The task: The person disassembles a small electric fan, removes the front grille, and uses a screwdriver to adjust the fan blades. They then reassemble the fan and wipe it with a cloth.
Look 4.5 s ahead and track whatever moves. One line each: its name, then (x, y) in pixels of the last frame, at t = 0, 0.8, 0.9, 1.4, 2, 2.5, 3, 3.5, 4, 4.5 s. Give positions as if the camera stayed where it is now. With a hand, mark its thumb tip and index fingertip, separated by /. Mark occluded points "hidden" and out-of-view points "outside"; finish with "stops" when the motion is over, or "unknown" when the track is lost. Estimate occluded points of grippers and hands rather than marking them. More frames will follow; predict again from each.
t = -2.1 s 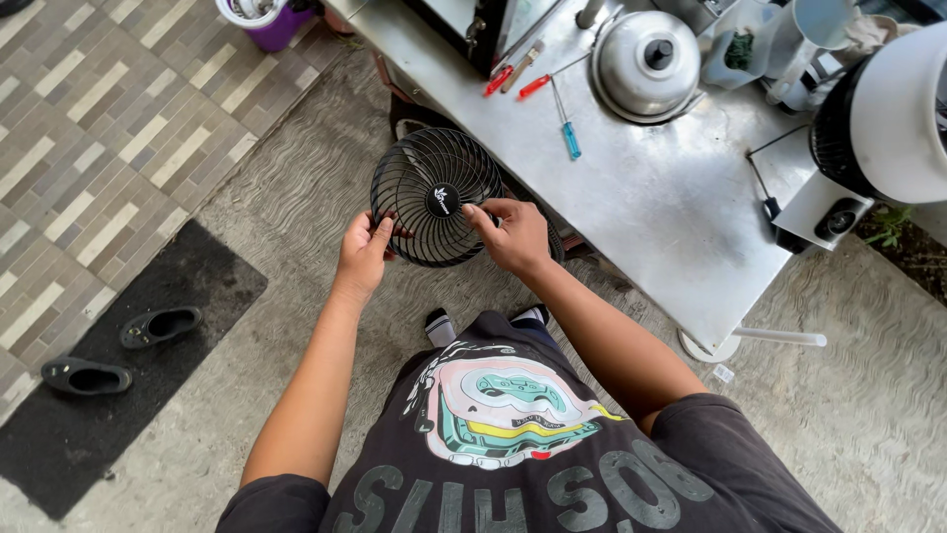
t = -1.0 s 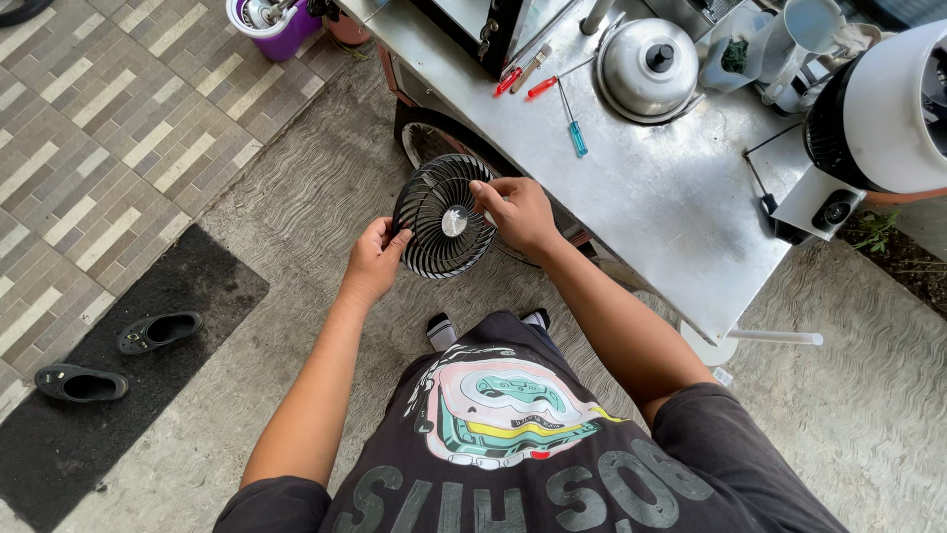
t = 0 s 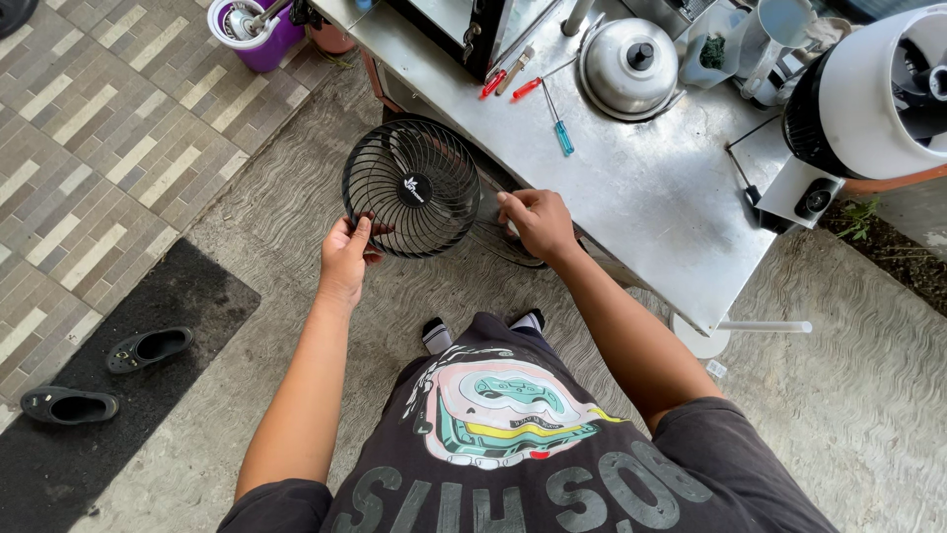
round black fan grille: (411, 188) (435, 197) (440, 202) (450, 221) (435, 214) (425, 199) (418, 185) (440, 199) (468, 234) (451, 228)
left hand: (365, 216)/(374, 218) (395, 218)/(399, 221) (403, 222)/(406, 220) (418, 245)/(419, 232) (386, 238)/(392, 233) (375, 229)/(385, 223) (379, 218)/(386, 214) (405, 219)/(408, 215) (433, 240)/(436, 236) (395, 236)/(407, 234)
right hand: (501, 194)/(505, 221) (460, 229)/(475, 246) (458, 229)/(470, 243) (463, 191)/(470, 217) (509, 165)/(504, 199) (519, 176)/(516, 208) (484, 206)/(497, 236) (450, 220)/(475, 243) (450, 194)/(470, 221) (507, 173)/(512, 205)

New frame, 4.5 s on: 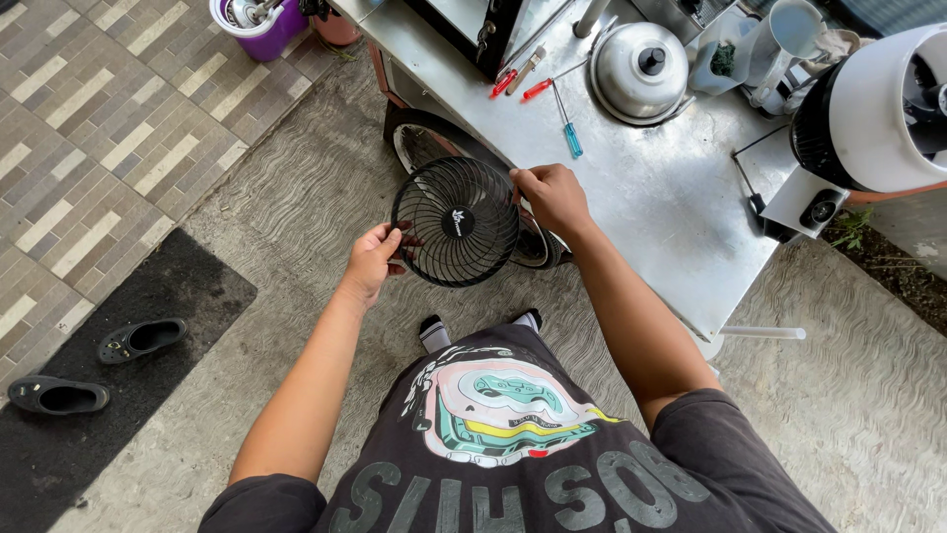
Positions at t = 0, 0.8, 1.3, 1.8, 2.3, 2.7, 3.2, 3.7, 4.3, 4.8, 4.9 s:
round black fan grille: (456, 222) (434, 189) (470, 220) (460, 222) (435, 186) (451, 199) (454, 203) (453, 192) (473, 200) (476, 175) (484, 168)
small green bottle with black nozzle: hidden hidden hidden (548, 227) (542, 241) (546, 239) (551, 237) (543, 247) (561, 247) (607, 169) (613, 135)
left hand: (398, 229)/(410, 228) (392, 213)/(397, 213) (439, 235)/(438, 227) (407, 232)/(415, 231) (387, 217)/(396, 216) (417, 220)/(419, 218) (398, 223)/(408, 220) (396, 218)/(407, 208) (418, 221)/(421, 213) (433, 196)/(436, 190) (442, 187)/(444, 183)
right hand: (515, 169)/(518, 201) (487, 216)/(497, 237) (475, 188)/(483, 215) (524, 161)/(523, 200) (514, 186)/(515, 218) (479, 196)/(489, 229) (529, 180)/(528, 214) (518, 210)/(522, 200) (543, 206)/(543, 201) (632, 133)/(621, 129) (633, 110)/(625, 105)

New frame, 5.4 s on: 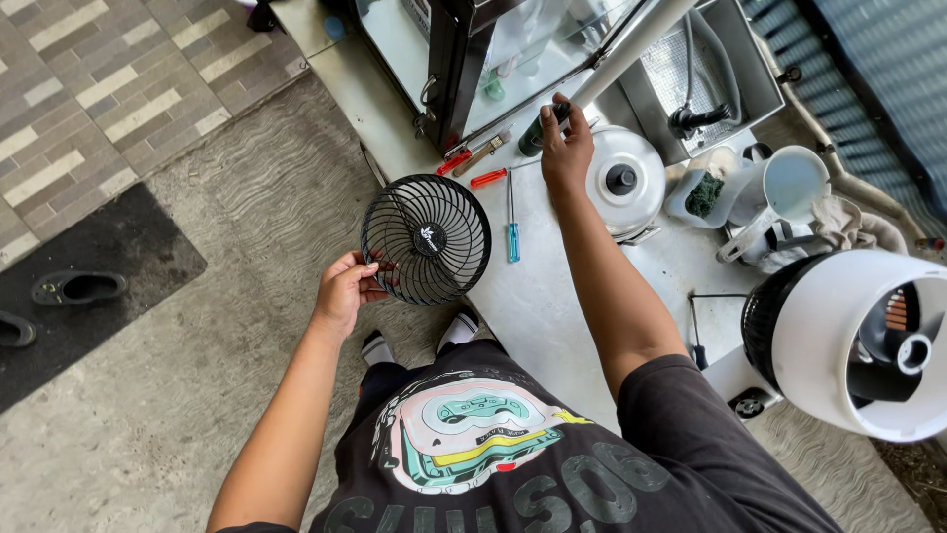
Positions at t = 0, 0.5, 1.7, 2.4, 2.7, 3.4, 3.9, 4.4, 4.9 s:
round black fan grille: (426, 238) (481, 247) (518, 266) (516, 256) (533, 255) stops
white and black fan body: (832, 341) (832, 341) (832, 341) (832, 341) (814, 347) (862, 374) (857, 357) (859, 357) (849, 355)
left hand: (371, 265)/(377, 260) (428, 261)/(434, 258) (462, 238)/(474, 209) (547, 293)/(559, 277) (657, 338)/(666, 309) (725, 374)/(753, 347) (720, 344)/(720, 331) (724, 347)/(718, 327) (715, 349)/(720, 303)
right hand: (546, 110)/(556, 99) (555, 226)/(564, 218) (554, 304)/(564, 297) (675, 382)/(682, 395) (693, 376)/(756, 395) (713, 397)/(734, 382) (714, 395)/(753, 383) (714, 392)/(760, 385) (717, 383)/(729, 379)

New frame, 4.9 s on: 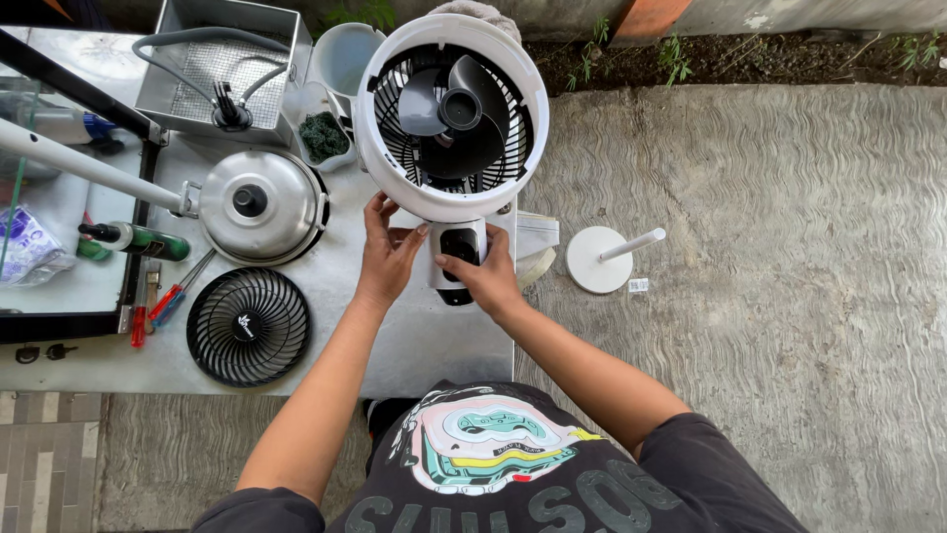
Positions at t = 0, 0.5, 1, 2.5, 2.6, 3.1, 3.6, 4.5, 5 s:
white and black fan body: (453, 136) (402, 129) (471, 119) (568, 83) (568, 82) (578, 73) (526, 46) (442, 12) (428, 2)
beige cloth: (476, 12) (476, 12) (476, 12) (476, 12) outside outside (203, 51) (263, 260) (214, 261)
left hand: (423, 228)/(389, 192) (375, 217)/(372, 188) (392, 219)/(391, 191) (463, 81)/(436, 56) (456, 84)/(442, 84) (415, 30)/(422, 44) (199, 118)/(217, 152) (333, 230)/(334, 251) (320, 226)/(325, 253)
right hand: (439, 256)/(477, 227) (391, 234)/(425, 209) (522, 219)/(477, 217) (586, 180)/(530, 166) (584, 177)/(531, 163) (589, 175)/(532, 159) (551, 158)/(509, 153) (441, 97)/(461, 90) (437, 203)/(431, 165)

